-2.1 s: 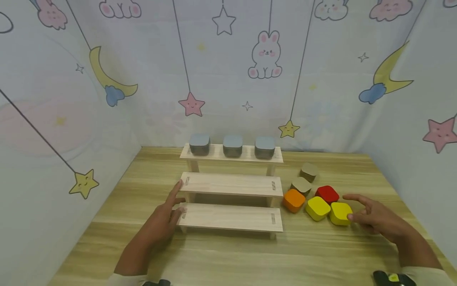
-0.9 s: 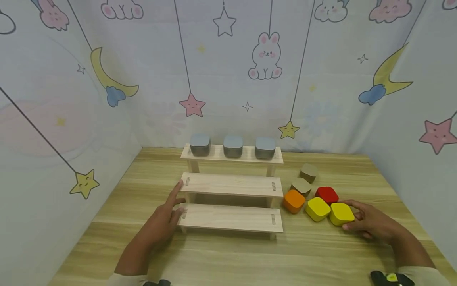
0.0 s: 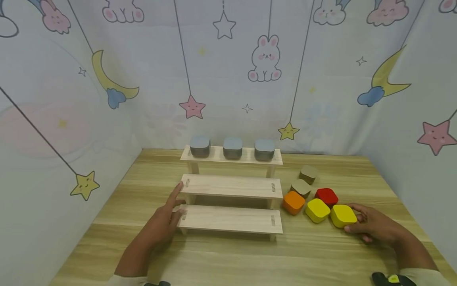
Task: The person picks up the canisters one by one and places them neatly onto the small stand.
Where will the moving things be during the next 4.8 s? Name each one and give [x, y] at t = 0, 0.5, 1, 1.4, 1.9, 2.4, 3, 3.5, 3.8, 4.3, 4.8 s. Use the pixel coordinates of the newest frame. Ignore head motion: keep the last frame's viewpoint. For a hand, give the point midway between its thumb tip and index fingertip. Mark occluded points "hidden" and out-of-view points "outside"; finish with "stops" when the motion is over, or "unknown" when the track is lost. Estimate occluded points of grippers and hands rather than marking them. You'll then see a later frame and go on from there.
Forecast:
yellow square canister: [343, 216] [346, 212] [346, 205] [340, 198] [328, 192] [315, 187] [287, 180] [256, 180] [240, 178] [221, 177] [207, 177]
right hand: [337, 215] [340, 211] [338, 207] [332, 201] [319, 195] [307, 191] [279, 184] [249, 184] [234, 184] [214, 184] [203, 184]

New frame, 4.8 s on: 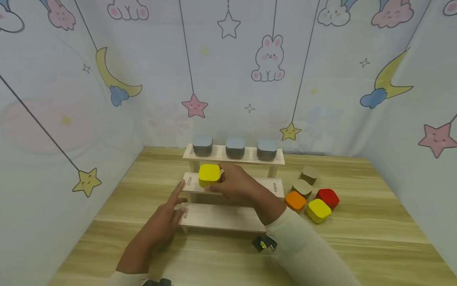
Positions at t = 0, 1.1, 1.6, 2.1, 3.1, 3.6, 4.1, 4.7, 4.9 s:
yellow square canister: [209, 176] [199, 177] stops
right hand: [205, 182] [198, 182] [197, 181] [197, 181] [220, 195] [235, 200] [256, 205] [287, 200] [297, 197]

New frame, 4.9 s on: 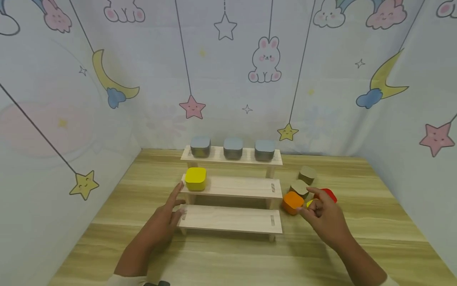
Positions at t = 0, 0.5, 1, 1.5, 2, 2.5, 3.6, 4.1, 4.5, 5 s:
yellow square canister: [311, 205] [311, 205] [311, 205] [311, 205] [316, 210] [316, 210] [319, 200] [317, 195] [309, 191] [282, 187]
right hand: [295, 197] [307, 200] [310, 204] [314, 208] [314, 211] [314, 211] [316, 199] [315, 193] [307, 189] [280, 185]

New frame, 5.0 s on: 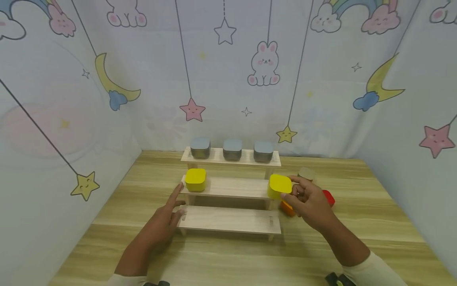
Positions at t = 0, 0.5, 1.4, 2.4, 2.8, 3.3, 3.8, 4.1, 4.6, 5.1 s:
yellow square canister: [280, 187] [260, 180] [231, 180] stops
right hand: [278, 185] [258, 179] [232, 177] [229, 179] [230, 181] [239, 192] [255, 199] [268, 199] [286, 195] [300, 191]

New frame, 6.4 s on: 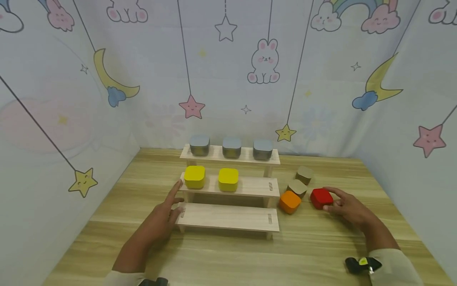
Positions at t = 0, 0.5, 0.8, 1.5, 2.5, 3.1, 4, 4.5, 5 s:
red square canister: [321, 199] [321, 199] [322, 198] [320, 184] [299, 180] [282, 179] [263, 181] stops
right hand: [317, 197] [318, 197] [318, 195] [316, 182] [294, 179] [276, 178] [259, 180] [260, 182] [264, 184]

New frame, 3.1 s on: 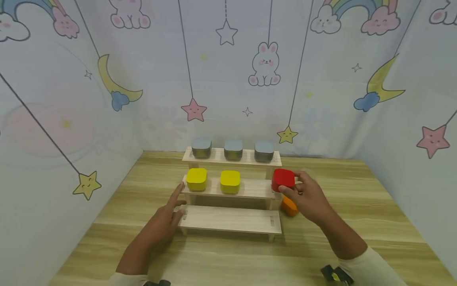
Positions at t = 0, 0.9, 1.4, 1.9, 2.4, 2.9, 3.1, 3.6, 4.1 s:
red square canister: [283, 180] [265, 183] stops
right hand: [278, 180] [261, 182] [262, 183] [265, 186] [276, 189] [287, 189] [290, 187] [296, 182] [304, 173]

